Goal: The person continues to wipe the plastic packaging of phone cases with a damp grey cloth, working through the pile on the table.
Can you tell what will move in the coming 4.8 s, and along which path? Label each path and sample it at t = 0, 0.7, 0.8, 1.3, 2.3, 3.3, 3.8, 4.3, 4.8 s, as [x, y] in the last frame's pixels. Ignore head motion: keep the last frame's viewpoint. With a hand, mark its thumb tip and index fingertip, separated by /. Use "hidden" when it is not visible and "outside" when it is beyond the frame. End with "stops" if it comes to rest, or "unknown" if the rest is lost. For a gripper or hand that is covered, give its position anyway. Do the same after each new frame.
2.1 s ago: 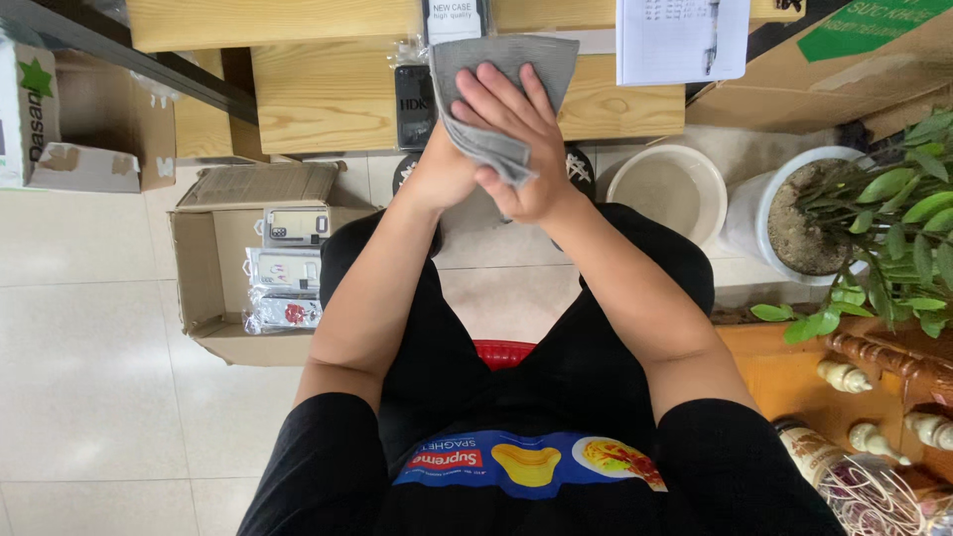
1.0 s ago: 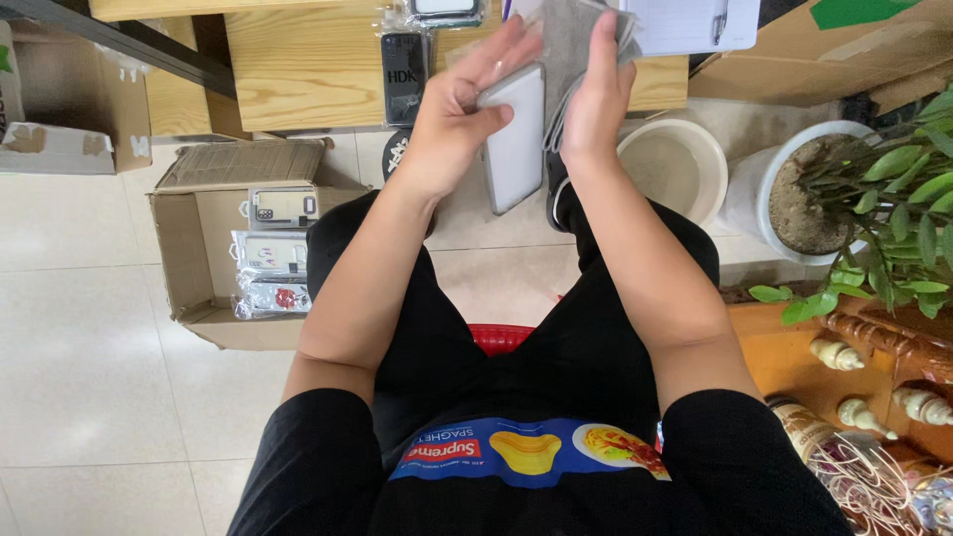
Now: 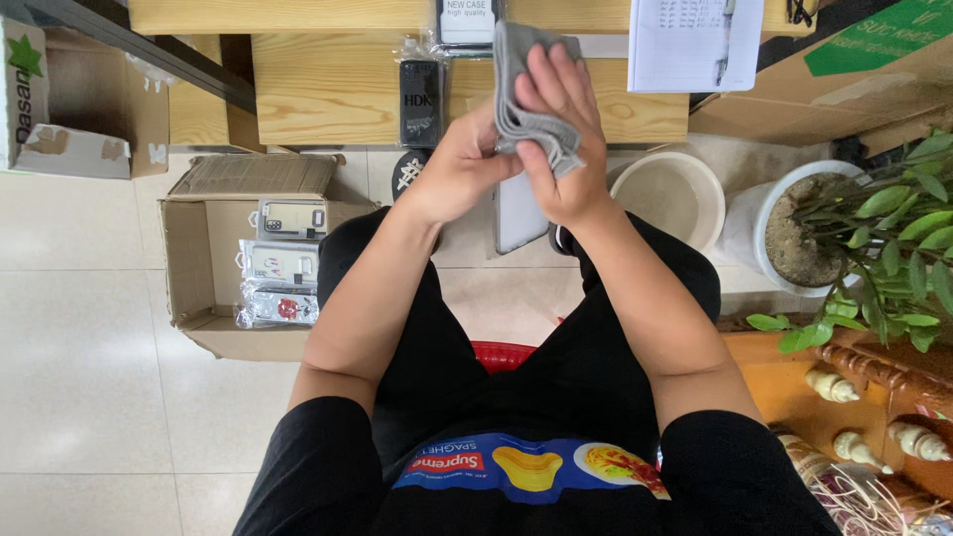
grey cloth: [533, 89] [605, 86] [581, 105] [573, 94] [541, 109] [508, 109] [564, 92] [565, 103] [531, 126]
clear whitish phone case in plastic sleeve: [520, 194] [515, 150] [508, 141] [523, 186] [515, 209] [501, 184] [516, 186] [437, 101] [460, 94]
left hand: [532, 167]/[548, 120] [504, 134]/[502, 41] [496, 123]/[485, 33] [530, 170]/[552, 94] [533, 163]/[532, 144] [519, 141]/[518, 66] [511, 170]/[539, 85] [373, 35]/[368, 18] [419, 45]/[415, 25]
right hand: [526, 144]/[524, 87] [654, 96]/[622, 74] [612, 134]/[566, 79] [575, 95]/[564, 69] [535, 172]/[499, 127] [531, 166]/[501, 103] [568, 92]/[549, 73] [617, 64]/[614, 68] [545, 111]/[527, 129]

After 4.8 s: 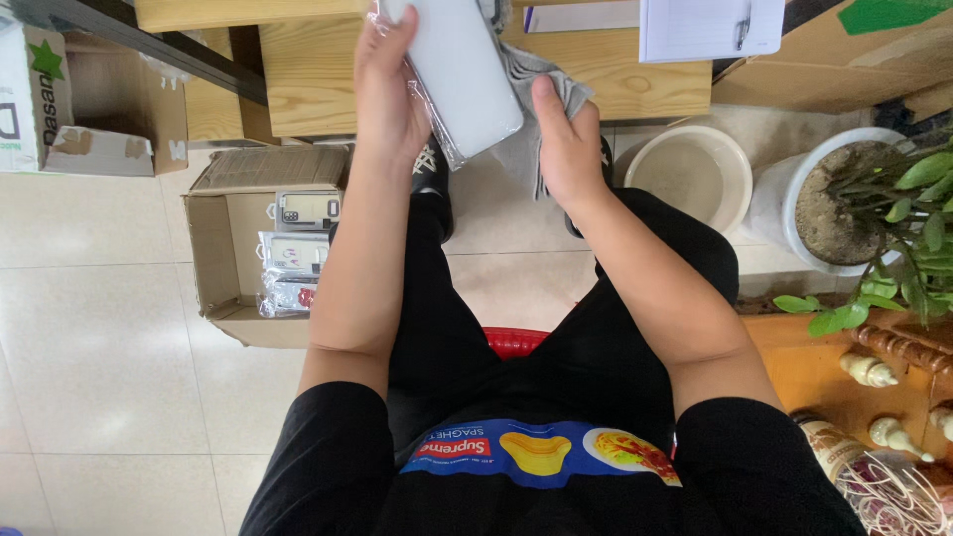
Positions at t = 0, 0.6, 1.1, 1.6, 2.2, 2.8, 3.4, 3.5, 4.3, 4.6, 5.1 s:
grey cloth: [533, 104] [556, 77] [626, 64] [536, 76] [579, 67] [564, 50] [534, 64] [530, 63] [534, 55] [491, 96] [583, 68]
clear whitish phone case in plastic sleeve: [459, 74] [503, 103] [529, 130] [519, 162] [527, 160] [524, 166] [519, 177] [517, 183] [500, 134] [448, 25] [476, 7]
left hand: [413, 24]/[409, 3] [500, 83]/[509, 49] [529, 114]/[542, 107] [526, 143]/[534, 95] [513, 171]/[577, 97] [532, 159]/[545, 65] [476, 88]/[527, 69] [463, 71]/[531, 57] [450, 47]/[530, 14] [417, 27]/outside [486, 51]/[504, 54]
right hand: [546, 87]/[529, 107] [544, 120]/[548, 48] [679, 32]/[675, 35] [545, 125]/[525, 63] [614, 39]/[603, 70] [561, 87]/[556, 34] [521, 130]/[495, 58] [507, 133]/[488, 59] [499, 130]/[488, 66] [472, 167]/[446, 133] [627, 51]/[595, 26]

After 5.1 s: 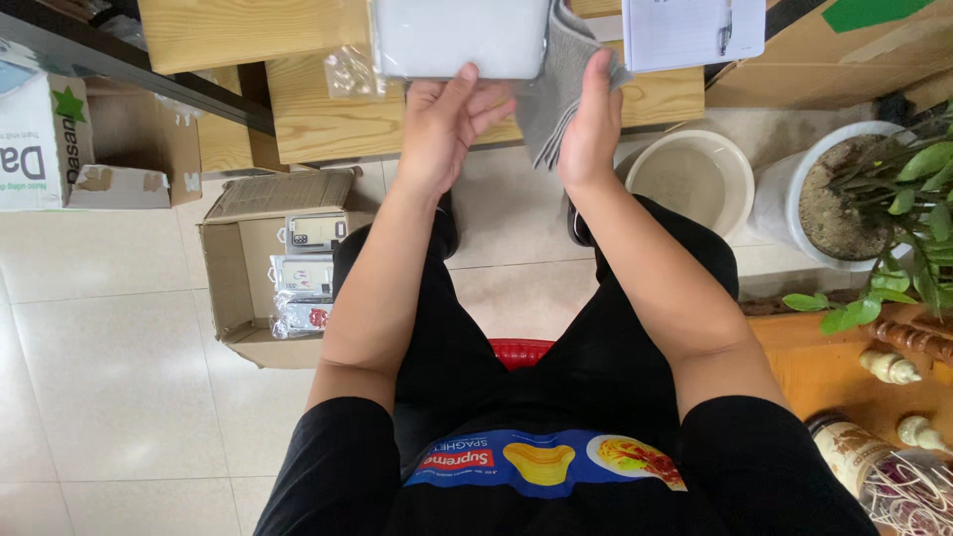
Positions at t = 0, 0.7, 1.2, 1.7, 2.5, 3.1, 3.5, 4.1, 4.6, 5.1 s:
grey cloth: [563, 82] [503, 101] [590, 63] [552, 85] [600, 70] [585, 72] [534, 89] [541, 67] [648, 53] [643, 57]
clear whitish phone case in plastic sleeve: [454, 33] [408, 27] [479, 34] [448, 30] [437, 32] [531, 97] [474, 69] [515, 140] [476, 45] [483, 32]
left hand: [466, 72]/[485, 74] [430, 58]/[456, 68] [484, 83]/[491, 109] [472, 78]/[496, 88] [445, 73]/[457, 51] [518, 130]/[493, 147] [457, 62]/[470, 51] [504, 101]/[552, 73] [506, 88]/[476, 41] outside
right hand: [601, 63]/[573, 42] [484, 152]/[476, 105] [617, 56]/[614, 19] [566, 88]/[556, 29] [620, 69]/[598, 22] [637, 55]/[631, 42] [519, 181]/[493, 100] [527, 95]/[536, 28] [722, 9]/outside [714, 12]/[682, 7]

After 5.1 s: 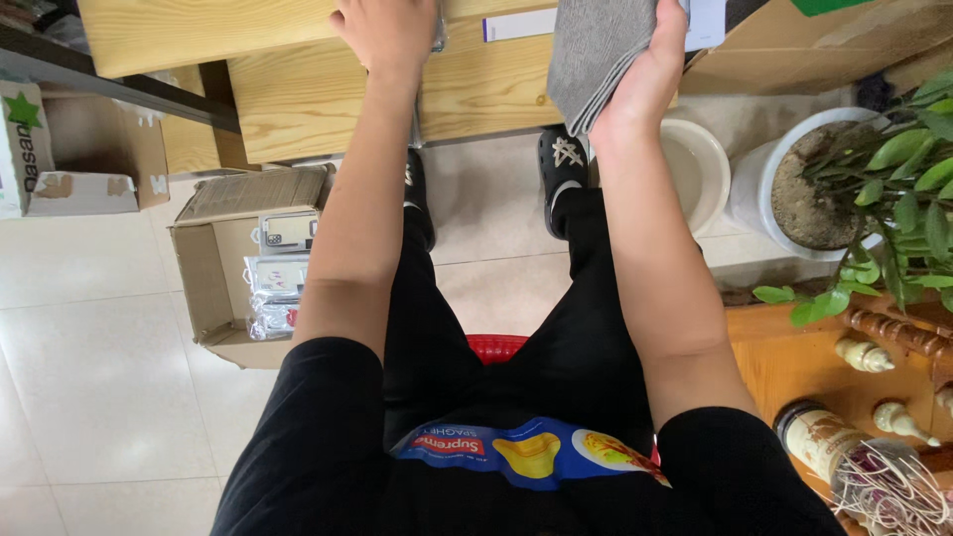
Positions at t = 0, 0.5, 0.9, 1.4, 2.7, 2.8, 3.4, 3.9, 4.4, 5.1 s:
grey cloth: [599, 52] [572, 95] [464, 252] [457, 324] [523, 364] [523, 375] [486, 386] [483, 435] [476, 387] [474, 391]
left hand: outside [519, 247]/[507, 199] [433, 260]/[430, 253] [454, 373]/[426, 354] [353, 385]/[339, 398] [359, 392]/[338, 405] [305, 439]/[274, 434] [289, 472]/[279, 455] [292, 399]/[274, 412] [337, 450]/[328, 440]
right hand: [666, 6]/[635, 1] [646, 66]/[595, 66] [510, 229]/[500, 229] [453, 309]/[455, 288] [712, 338]/[722, 337] [720, 342]/[730, 340] [704, 362]/[707, 351] [714, 438]/[736, 413] [694, 392]/[707, 413] [634, 348]/[656, 346]

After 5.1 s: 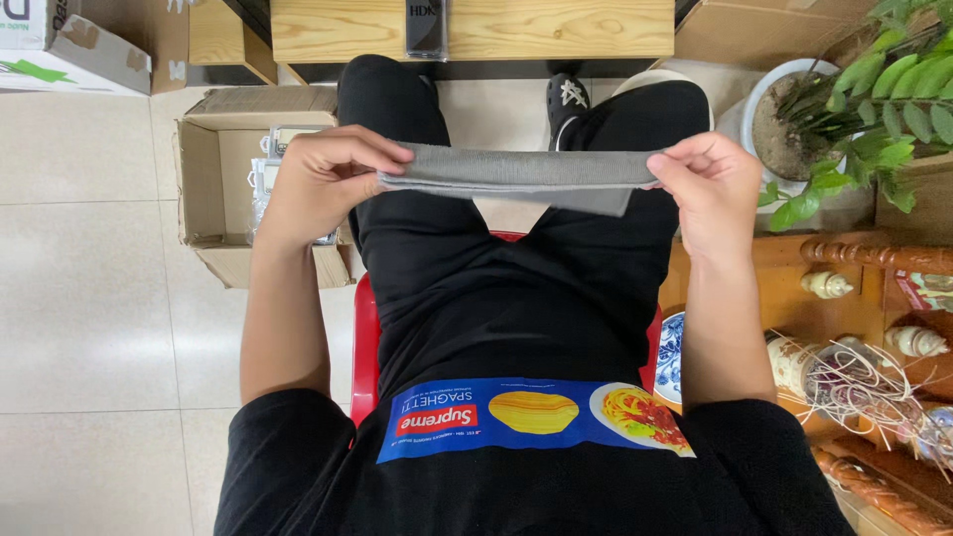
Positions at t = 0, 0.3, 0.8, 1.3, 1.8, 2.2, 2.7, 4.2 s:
grey cloth: [521, 173] [524, 89] [537, 156] [518, 197] [490, 159] [499, 163] [509, 176] [522, 152]
left hand: [405, 189]/[400, 175] [405, 151]/[401, 144] [478, 174]/[487, 175] [518, 179]/[517, 179] [448, 139]/[440, 138] [458, 151]/[426, 138] [461, 168]/[449, 155] [472, 112]/[465, 86]
right hand: [652, 165]/[671, 160] [669, 122]/[675, 120] [581, 140]/[564, 122] [534, 175]/[539, 151] [533, 195]/[547, 190] [555, 174]/[563, 164] [559, 158]/[569, 134] [571, 142]/[531, 131]

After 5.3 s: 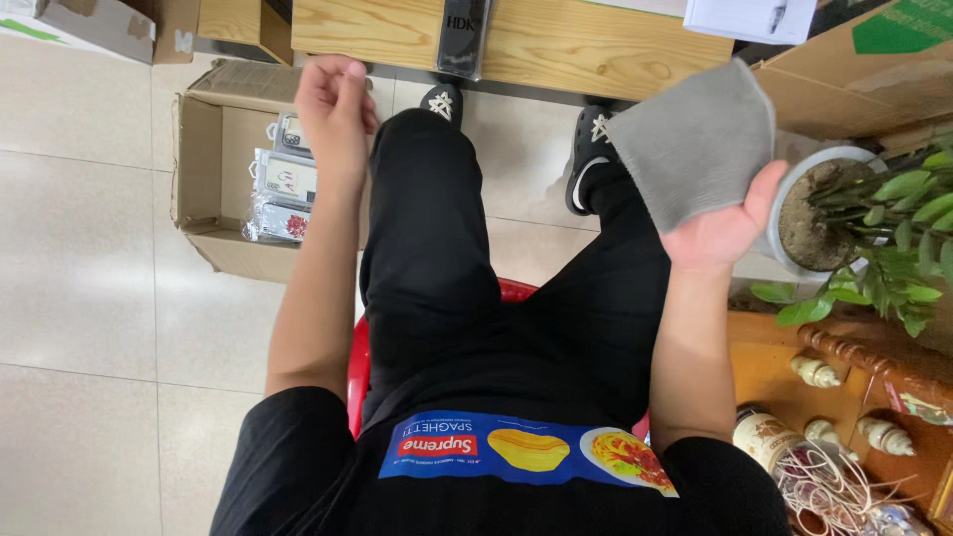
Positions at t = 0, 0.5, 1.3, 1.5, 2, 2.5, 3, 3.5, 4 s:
grey cloth: [697, 146] [663, 142] [657, 128] [671, 103] outside outside outside outside [542, 4]
black phone case in HDK plastic sleeve: [463, 27] outside outside outside outside outside outside outside outside
left hand: [356, 69]/[357, 81] [442, 25]/[417, 8] [407, 20]/[406, 17] [392, 38]/[394, 39] [546, 13]/outside [563, 50]/outside outside outside outside
right hand: [780, 174]/[732, 121] [738, 158]/[702, 115] [731, 142]/[692, 108] [745, 118]/[707, 90] outside outside [498, 58]/[493, 1] [645, 9]/outside [498, 74]/[498, 12]

